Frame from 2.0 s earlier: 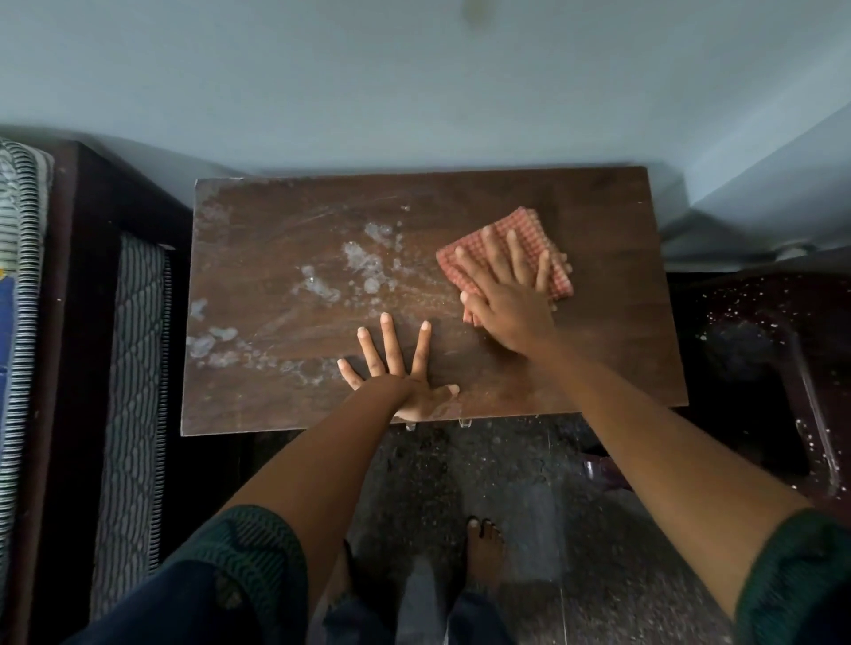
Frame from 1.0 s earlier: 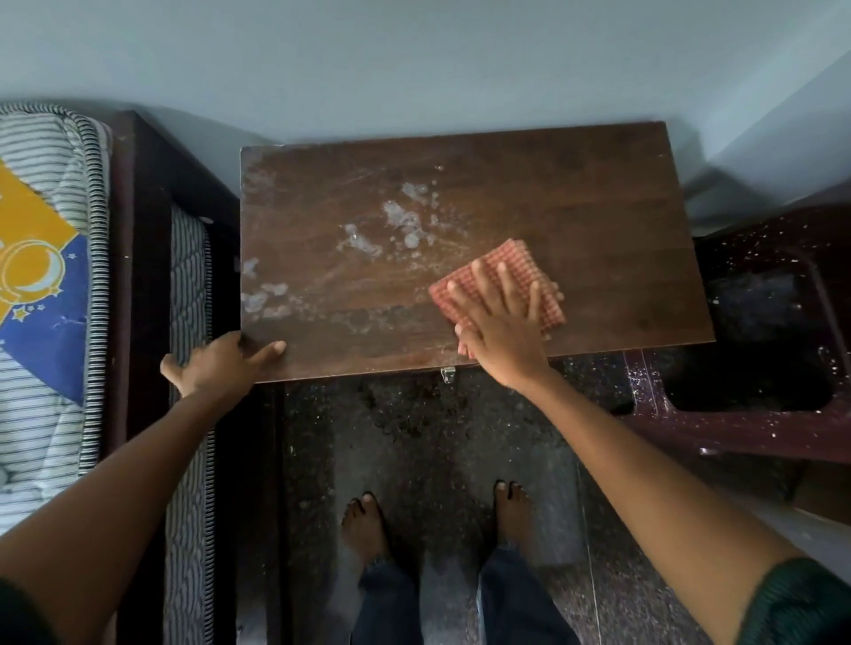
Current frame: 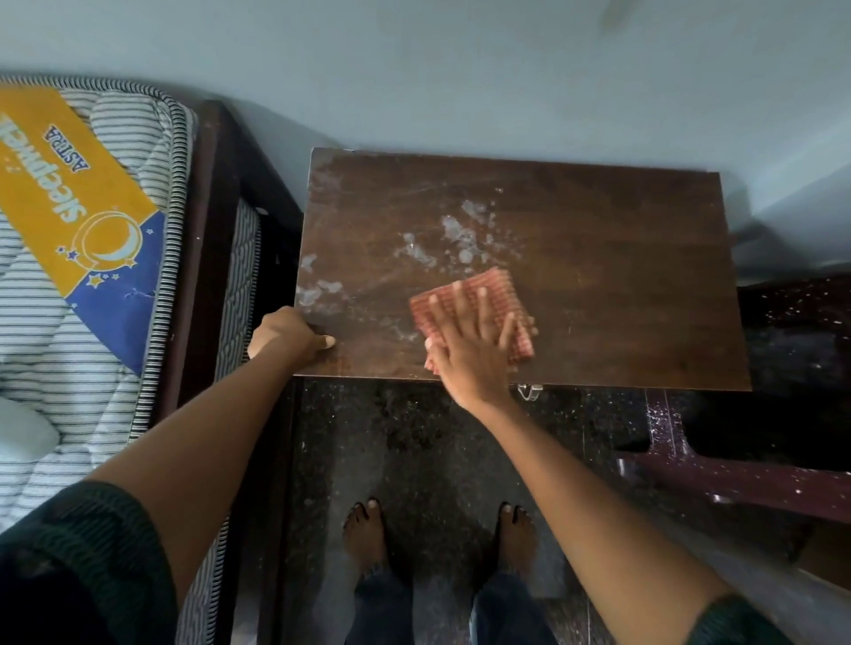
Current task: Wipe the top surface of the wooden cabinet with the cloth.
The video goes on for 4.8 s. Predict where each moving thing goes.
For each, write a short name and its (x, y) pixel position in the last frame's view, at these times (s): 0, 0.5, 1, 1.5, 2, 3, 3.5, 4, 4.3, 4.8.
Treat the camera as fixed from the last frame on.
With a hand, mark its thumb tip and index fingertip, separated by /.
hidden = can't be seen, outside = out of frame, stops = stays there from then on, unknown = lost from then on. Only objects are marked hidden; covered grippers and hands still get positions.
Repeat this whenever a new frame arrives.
red checkered cloth: (473, 319) (480, 284) (498, 254) (516, 241) (530, 221) (486, 312) (403, 248) (369, 191) (391, 184) (368, 178)
right hand: (429, 335)/(439, 294) (430, 292)/(450, 253) (453, 256)/(468, 222) (462, 252)/(485, 210) (485, 228)/(497, 195) (461, 355)/(446, 318) (376, 287)/(366, 252) (333, 219)/(326, 184) (355, 206)/(354, 168) (333, 202)/(333, 165)

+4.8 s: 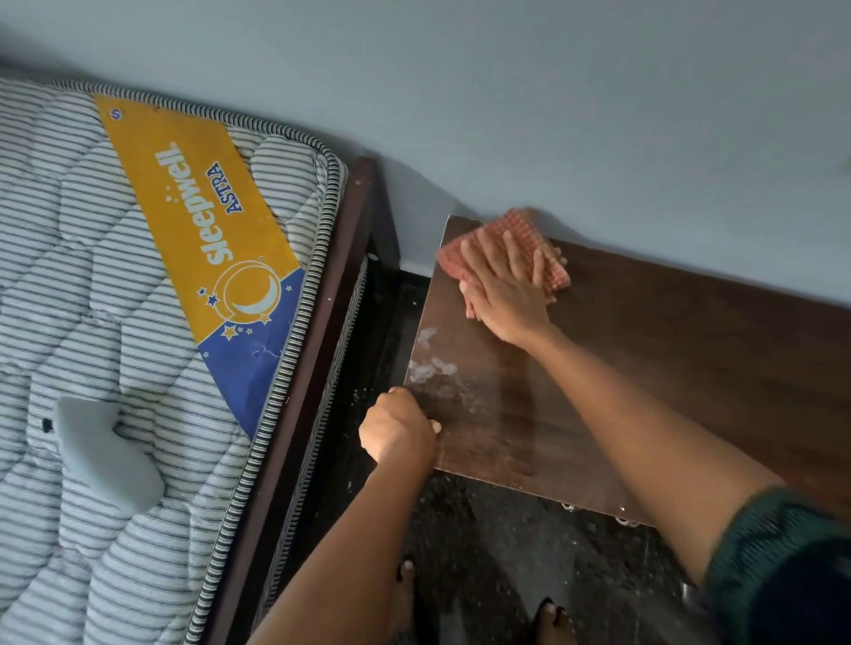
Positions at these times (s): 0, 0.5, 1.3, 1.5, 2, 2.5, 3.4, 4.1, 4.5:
red checkered cloth: (505, 259) (528, 289) (445, 380) (503, 424) (495, 427) (752, 504) (696, 517) (480, 438) (484, 446)
left hand: (426, 423)/(390, 402) (422, 423)/(388, 404) (357, 399)/(372, 411) (373, 416)/(383, 420) (416, 433)/(397, 400) (580, 499)/(585, 457) (513, 521)/(522, 473) (410, 456)/(411, 419) (406, 456)/(419, 433)
right hand: (464, 278)/(469, 238) (490, 318)/(487, 274) (411, 421)/(395, 377) (473, 466)/(455, 419) (454, 464)/(446, 416) (704, 517)/(706, 460) (645, 503)/(669, 464) (421, 456)/(429, 411) (422, 458)/(426, 415)

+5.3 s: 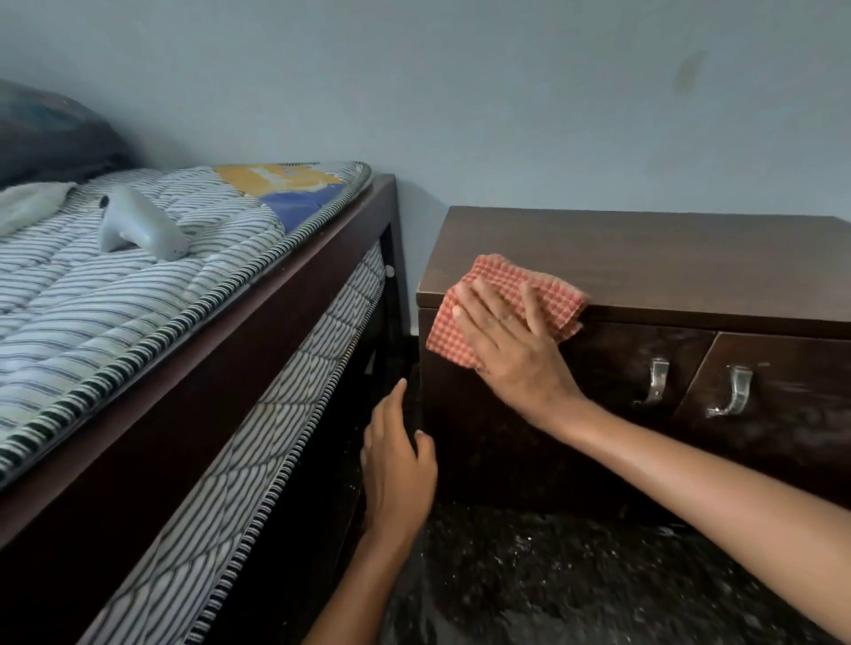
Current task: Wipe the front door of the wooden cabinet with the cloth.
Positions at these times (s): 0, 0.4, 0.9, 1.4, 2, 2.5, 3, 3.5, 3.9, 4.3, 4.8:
red checkered cloth: (505, 307) (493, 332) (487, 390) (486, 422) (497, 449) (474, 451) (454, 454) (470, 454) (549, 489) (519, 478) (630, 471)
left hand: (419, 429)/(403, 374) (411, 435)/(394, 384) (396, 433)/(392, 394) (394, 449)/(397, 409) (394, 457)/(401, 424) (416, 453)/(423, 434) (409, 452)/(416, 440) (405, 459)/(413, 449) (435, 470)/(442, 449) (444, 477)/(451, 458) (489, 484)/(497, 461)
right hand: (479, 344)/(462, 302) (494, 361)/(453, 339) (497, 421)/(469, 395) (507, 460)/(498, 448) (508, 476)/(474, 472) unknown

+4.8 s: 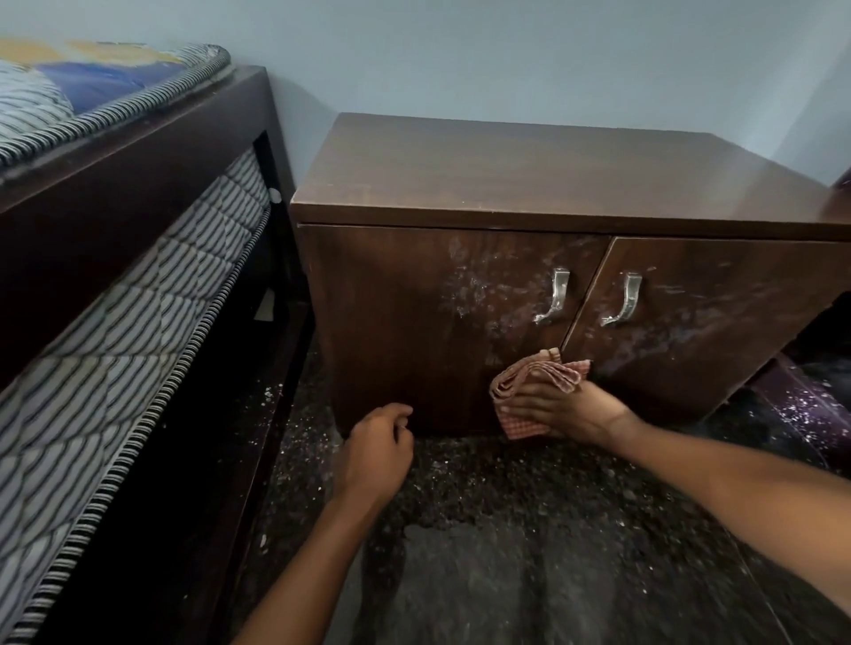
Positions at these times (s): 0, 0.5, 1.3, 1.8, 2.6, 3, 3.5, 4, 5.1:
red checkered cloth: (536, 388) (495, 373) (456, 340) (437, 302) (450, 306) (455, 284) (493, 290) (509, 271) (576, 267)
left hand: (400, 420)/(408, 396) (402, 420)/(370, 374) (366, 418)/(317, 353) (382, 426)/(381, 399) (369, 408)/(381, 390) (390, 410)/(402, 394) (391, 408)/(405, 396) (421, 404)/(434, 390) (438, 306)/(448, 222)
right hand: (554, 419)/(516, 399) (504, 404)/(467, 380) (440, 379)/(423, 332) (426, 355)/(401, 286) (416, 351)/(421, 286) (423, 321)/(438, 265) (489, 309)/(488, 263) (517, 292)/(503, 250) (586, 283)/(578, 246)

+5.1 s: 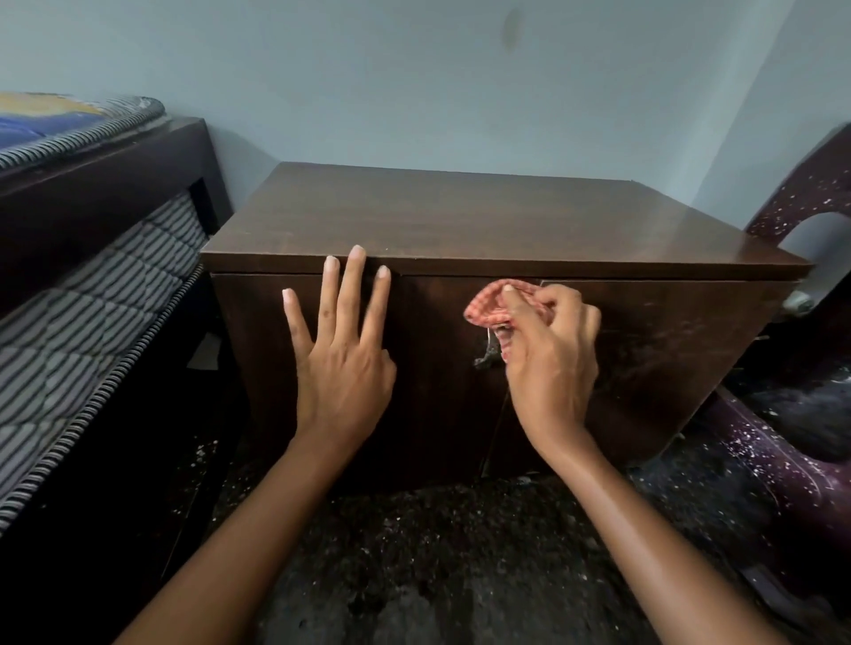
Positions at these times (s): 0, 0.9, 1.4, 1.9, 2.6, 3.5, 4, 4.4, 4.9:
red checkered cloth: (507, 310) (420, 345) (449, 492) (517, 363) (454, 500) (435, 349) (440, 346) (438, 343) (452, 443)
left hand: (370, 353)/(373, 268) (350, 313)/(362, 261) (378, 352)/(386, 268) (378, 350)/(387, 266) (380, 353)/(389, 264) (370, 337)/(388, 262) (371, 349)/(386, 264) stops
right hand: (518, 326)/(507, 290) (407, 371)/(391, 330) (459, 501)/(441, 483) (520, 343)/(518, 324) (459, 478)/(455, 459) (438, 376)/(429, 348) (408, 374)/(422, 349) (409, 361)/(420, 338) (462, 465)/(445, 431)

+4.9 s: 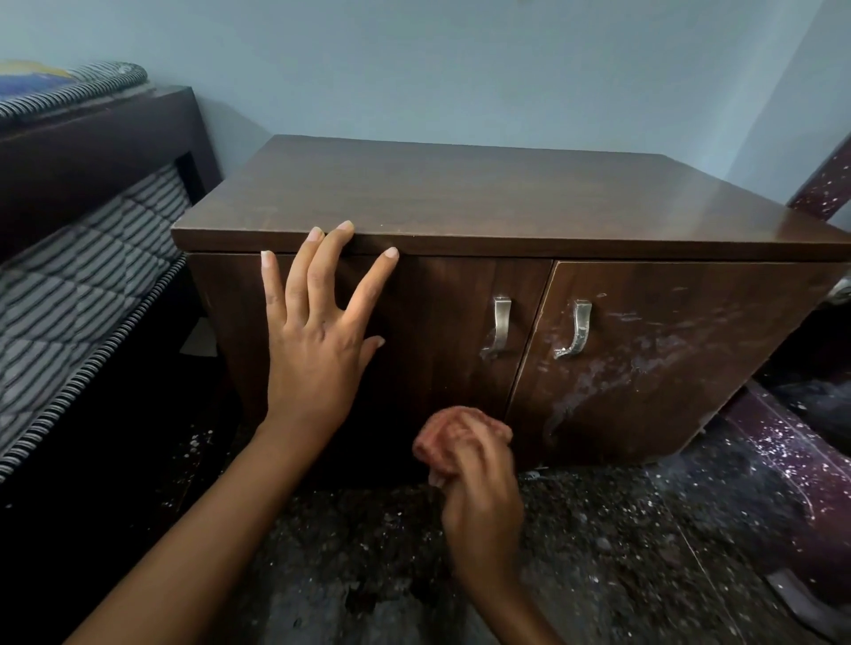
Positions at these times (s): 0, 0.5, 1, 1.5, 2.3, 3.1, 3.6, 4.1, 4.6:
red checkered cloth: (455, 440) (533, 360) (534, 360) (518, 363) (447, 450) (470, 328) (449, 502) (477, 263) (477, 440)
left hand: (366, 340)/(381, 243) (370, 340)/(379, 242) (373, 343)/(384, 242) (374, 342)/(383, 241) (374, 340)/(382, 242) (372, 339)/(380, 244) (371, 339)/(376, 245) (372, 339)/(367, 230) (368, 334)/(367, 230)
right hand: (465, 464)/(447, 427) (538, 337)/(521, 316) (537, 337)/(520, 318) (520, 356)/(527, 337) (447, 474)/(430, 443) (483, 346)/(463, 310) (455, 511)/(445, 474) (506, 282)/(495, 249) (471, 470)/(476, 434)

